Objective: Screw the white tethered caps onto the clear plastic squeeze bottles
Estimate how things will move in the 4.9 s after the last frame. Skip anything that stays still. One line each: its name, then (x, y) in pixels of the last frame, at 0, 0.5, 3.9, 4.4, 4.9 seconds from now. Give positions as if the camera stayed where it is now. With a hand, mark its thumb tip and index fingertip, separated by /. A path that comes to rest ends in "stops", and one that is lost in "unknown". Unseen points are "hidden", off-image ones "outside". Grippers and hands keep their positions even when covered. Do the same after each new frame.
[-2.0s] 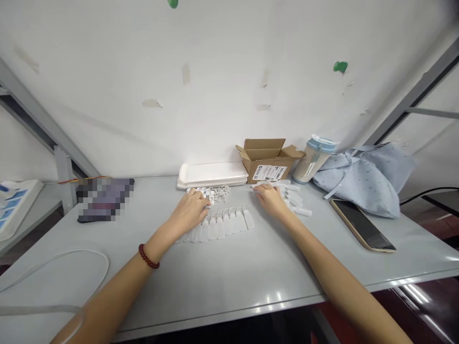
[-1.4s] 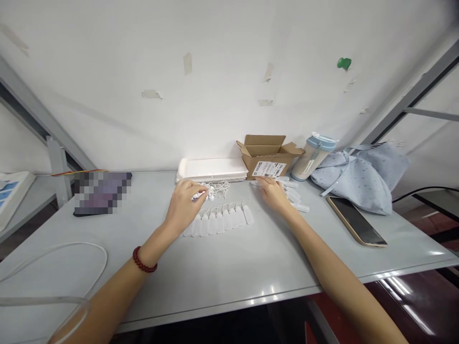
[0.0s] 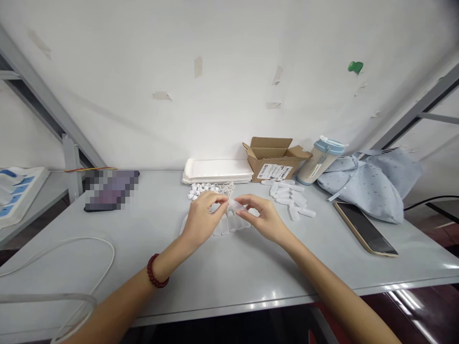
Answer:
clear plastic squeeze bottle: (236, 205) (236, 205) (243, 198) (244, 197) (257, 190)
white tethered cap: (229, 201) (231, 200) (239, 192) (239, 191) (254, 183)
right hand: (237, 211)/(233, 203) (237, 210)/(234, 202) (244, 203)/(240, 195) (245, 203)/(243, 195) (257, 193)/(255, 185)

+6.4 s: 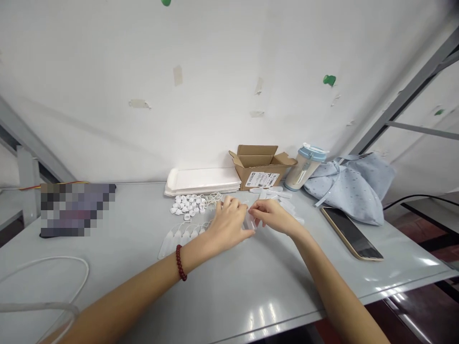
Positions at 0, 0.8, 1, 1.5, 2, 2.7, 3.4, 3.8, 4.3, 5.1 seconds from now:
clear plastic squeeze bottle: (249, 221) (247, 229) stops
clear plastic squeeze bottle: hidden hidden hidden hidden hidden (263, 199) (255, 202) (253, 202) (239, 201) (236, 206)
white tethered cap: hidden hidden hidden hidden hidden hidden (213, 182) (220, 187) (231, 197) (232, 200)
left hand: (253, 229)/(246, 217) (250, 239)/(244, 226) (250, 241)/(244, 228) (242, 221)/(237, 206) (203, 198)/(205, 197) (211, 201)/(218, 205) (213, 183)/(217, 184) (220, 189)/(223, 190) (232, 197)/(234, 199) (239, 205)/(237, 210)
right hand: (250, 212)/(250, 219) (251, 221)/(253, 229) (250, 221)/(251, 227) (251, 220)/(250, 224) (261, 201)/(256, 202) (262, 200)/(257, 194) (264, 204)/(251, 198) (257, 205)/(248, 200) (242, 208)/(238, 199) (237, 213)/(233, 203)

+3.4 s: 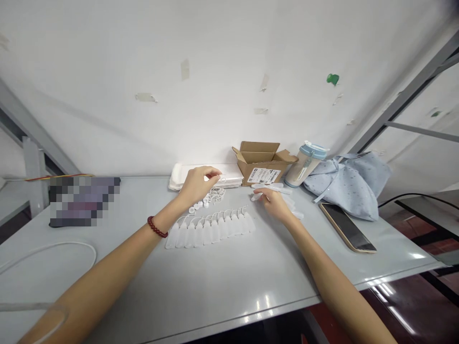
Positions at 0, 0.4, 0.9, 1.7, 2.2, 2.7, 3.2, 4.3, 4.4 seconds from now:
clear plastic squeeze bottle: (257, 197) (255, 196) (242, 195) (240, 199) (246, 195) (254, 215) (257, 221) stops
white tethered cap: (218, 176) (225, 181) (236, 190) (237, 193) (244, 189) hidden hidden (253, 209) (252, 209)
left hand: (218, 177)/(222, 177) (225, 182)/(228, 183) (237, 190)/(239, 192) (244, 198)/(242, 202) (247, 201)/(247, 193) (259, 221)/(255, 211) (261, 229)/(256, 219) (251, 212)/(244, 202) (236, 199)/(234, 195)
right hand: (266, 198)/(253, 193) (259, 200)/(250, 194) (246, 201)/(242, 193) (242, 205)/(238, 196) (248, 198)/(247, 195) (254, 208)/(253, 211) (262, 215)/(259, 220) (264, 213)/(259, 216) (264, 213)/(259, 216)

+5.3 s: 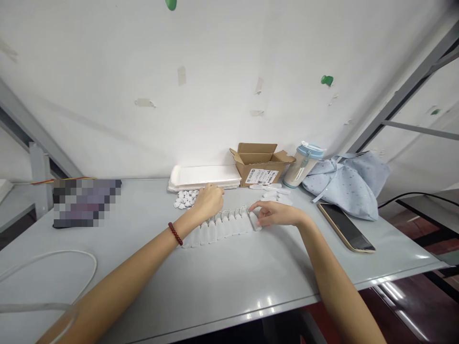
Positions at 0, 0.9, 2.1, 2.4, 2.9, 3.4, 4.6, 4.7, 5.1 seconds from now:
clear plastic squeeze bottle: hidden hidden (266, 197) (266, 196) (263, 197) (244, 197) stops
white tethered cap: hidden hidden (224, 186) (227, 184) (233, 188) (236, 194) (240, 193) (240, 193) (245, 187)
left hand: (219, 195)/(223, 195) (219, 195)/(223, 194) (221, 188)/(229, 187) (225, 185)/(229, 184) (229, 191)/(233, 191) (234, 197)/(236, 199) (242, 196)/(241, 199) (242, 195)/(242, 199) (249, 194)/(246, 195)
right hand: (258, 224)/(249, 214) (257, 233)/(247, 215) (271, 199)/(262, 193) (269, 198)/(263, 193) (266, 201)/(260, 196) (249, 200)/(246, 194) (243, 204)/(241, 194) (243, 204)/(241, 192) (249, 198)/(242, 191)

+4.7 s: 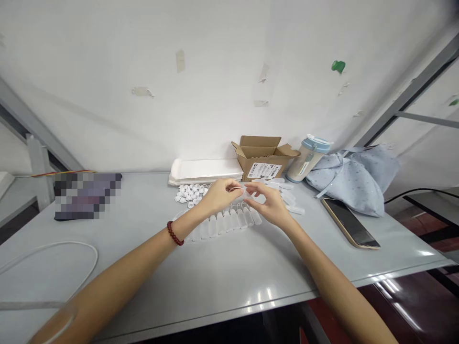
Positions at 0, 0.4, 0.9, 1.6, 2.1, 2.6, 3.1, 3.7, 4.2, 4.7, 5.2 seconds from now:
clear plastic squeeze bottle: (245, 194) (248, 193) (248, 197) (191, 271) (175, 273) (175, 271) stops
white tethered cap: (242, 187) (248, 182) (250, 184) (196, 251) (180, 249) stops
clear plastic squeeze bottle: hidden hidden hidden hidden hidden hidden hidden hidden (270, 197) (268, 195) (251, 191)
white tethered cap: hidden hidden hidden hidden hidden hidden hidden hidden hidden (217, 178) (226, 181)
left hand: (244, 190)/(244, 194) (252, 188)/(248, 189) (256, 209)/(256, 190) (194, 280)/(200, 250) (178, 282)/(183, 255) (178, 281)/(183, 254) (189, 243)/(196, 230) (217, 190)/(225, 194) (220, 193)/(222, 199) (211, 179)/(223, 176) (224, 183)/(237, 177)
right hand: (245, 199)/(243, 187) (251, 193)/(244, 186) (251, 194)/(245, 192) (211, 276)/(192, 270) (203, 284)/(186, 272) (204, 282)/(187, 271) (218, 276)/(204, 271) (277, 195)/(265, 190) (279, 201)/(267, 195) (273, 199)/(265, 193) (251, 197)/(248, 188)

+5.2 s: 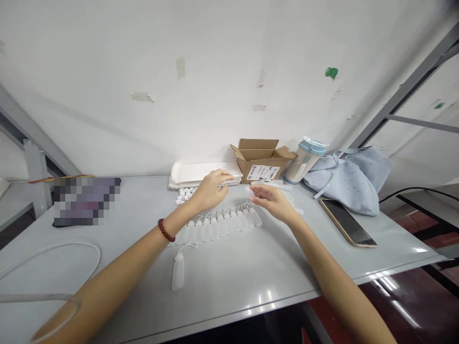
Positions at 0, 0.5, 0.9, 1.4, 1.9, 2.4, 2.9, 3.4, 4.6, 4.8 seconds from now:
clear plastic squeeze bottle: (251, 193) (248, 195) (248, 196) (251, 193) (244, 198) (247, 198) (245, 199) (246, 201) (236, 228) (212, 259)
white tethered cap: (227, 183) (244, 190) (244, 193) (248, 184) (242, 187) (245, 186) (245, 186) (245, 188) (236, 212) (212, 239)
left hand: (225, 185)/(237, 180) (238, 197)/(252, 192) (242, 196)/(255, 194) unknown
right hand: (251, 199)/(248, 191) (249, 201)/(245, 188) (250, 198)/(244, 189) (252, 195)/(249, 188) (249, 198)/(242, 191) (250, 195)/(243, 191) (249, 195)/(240, 189) (249, 194)/(242, 191) (240, 219)/(225, 220) (223, 256)/(206, 249)

